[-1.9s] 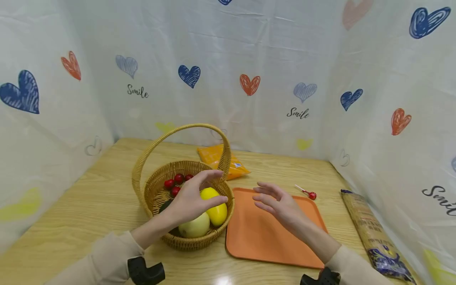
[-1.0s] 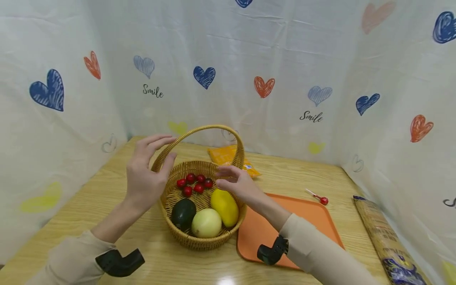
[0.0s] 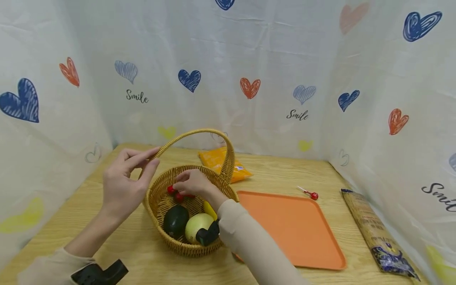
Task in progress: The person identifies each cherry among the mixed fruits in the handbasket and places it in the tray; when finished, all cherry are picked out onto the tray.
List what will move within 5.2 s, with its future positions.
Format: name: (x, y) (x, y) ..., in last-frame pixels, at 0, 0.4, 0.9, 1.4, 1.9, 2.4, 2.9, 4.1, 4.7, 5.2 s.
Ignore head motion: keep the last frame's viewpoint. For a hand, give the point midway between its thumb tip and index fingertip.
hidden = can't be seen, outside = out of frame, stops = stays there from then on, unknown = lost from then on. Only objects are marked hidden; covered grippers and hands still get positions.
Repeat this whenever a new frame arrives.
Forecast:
red cherry: (179, 197) (179, 197) (179, 197) (184, 196) (188, 194) (221, 182) (256, 177) (248, 199) stops
right hand: (170, 185) (173, 188) (170, 193) (169, 203) (182, 196) (216, 184) (251, 178) (243, 200) (232, 180) (206, 188)

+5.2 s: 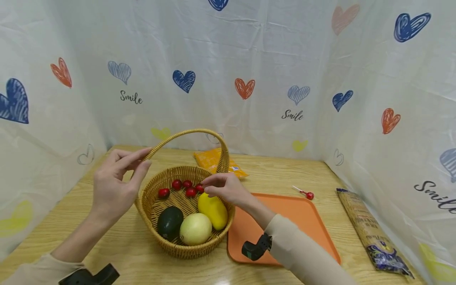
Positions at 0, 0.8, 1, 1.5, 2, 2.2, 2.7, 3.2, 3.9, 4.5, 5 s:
red cherry: (191, 192) (191, 192) (191, 192) (191, 192) (191, 192) (188, 195) (187, 192) (190, 185) (251, 179) (279, 189) (273, 196)
right hand: (201, 189) (180, 186) (183, 182) (180, 182) (183, 189) (183, 194) (182, 192) (188, 186) (247, 179) (278, 189) (272, 196)

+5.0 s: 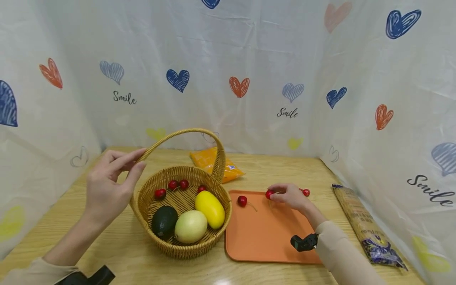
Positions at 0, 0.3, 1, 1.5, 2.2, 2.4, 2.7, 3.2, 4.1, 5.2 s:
right hand: (268, 195) (267, 200) (270, 191) (258, 185) (234, 184) (214, 186) (191, 192) (163, 187) (164, 181) (152, 192)

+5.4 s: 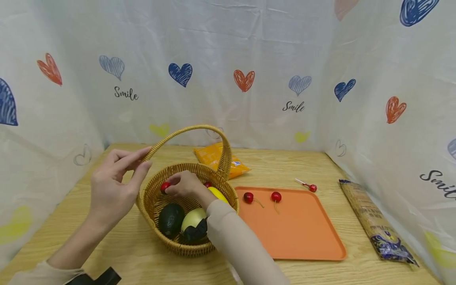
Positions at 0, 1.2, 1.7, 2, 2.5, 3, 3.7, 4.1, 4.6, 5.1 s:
red cherry: (165, 188) (209, 191) (266, 191) (289, 193) (300, 195) (300, 201) (295, 201) stops
right hand: (161, 190) (205, 192) (262, 192) (286, 194) (299, 197) (298, 203) (297, 190) (269, 187) (243, 192) (201, 184)

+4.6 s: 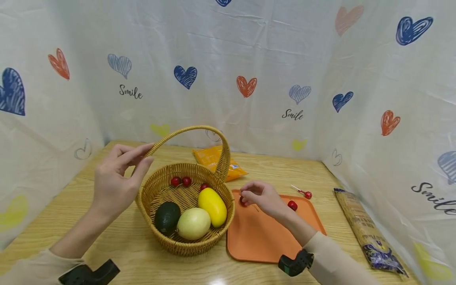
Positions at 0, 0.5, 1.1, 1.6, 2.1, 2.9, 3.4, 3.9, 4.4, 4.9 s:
red cherry: (187, 181) (187, 181) (187, 181) (187, 181) (190, 181) (195, 180) (200, 191) (244, 210) (252, 230) (249, 233)
right hand: (239, 193) (199, 182) (178, 172) (178, 171) (174, 183) (187, 184) (194, 196) (237, 218) (245, 237) (243, 239)

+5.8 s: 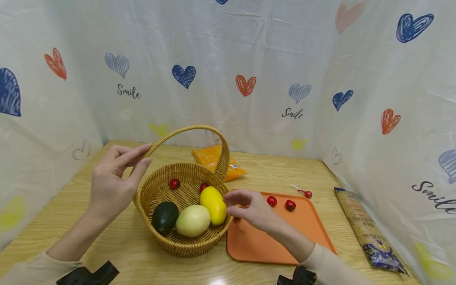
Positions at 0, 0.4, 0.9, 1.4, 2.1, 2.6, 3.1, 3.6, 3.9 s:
red cherry: (175, 184) (175, 184) (175, 184) (175, 184) (173, 184) (168, 192) (182, 180) (203, 179) (233, 190)
right hand: (223, 206) (201, 199) (178, 184) (170, 177) (167, 181) (164, 192) (178, 180) (200, 181) (229, 192)

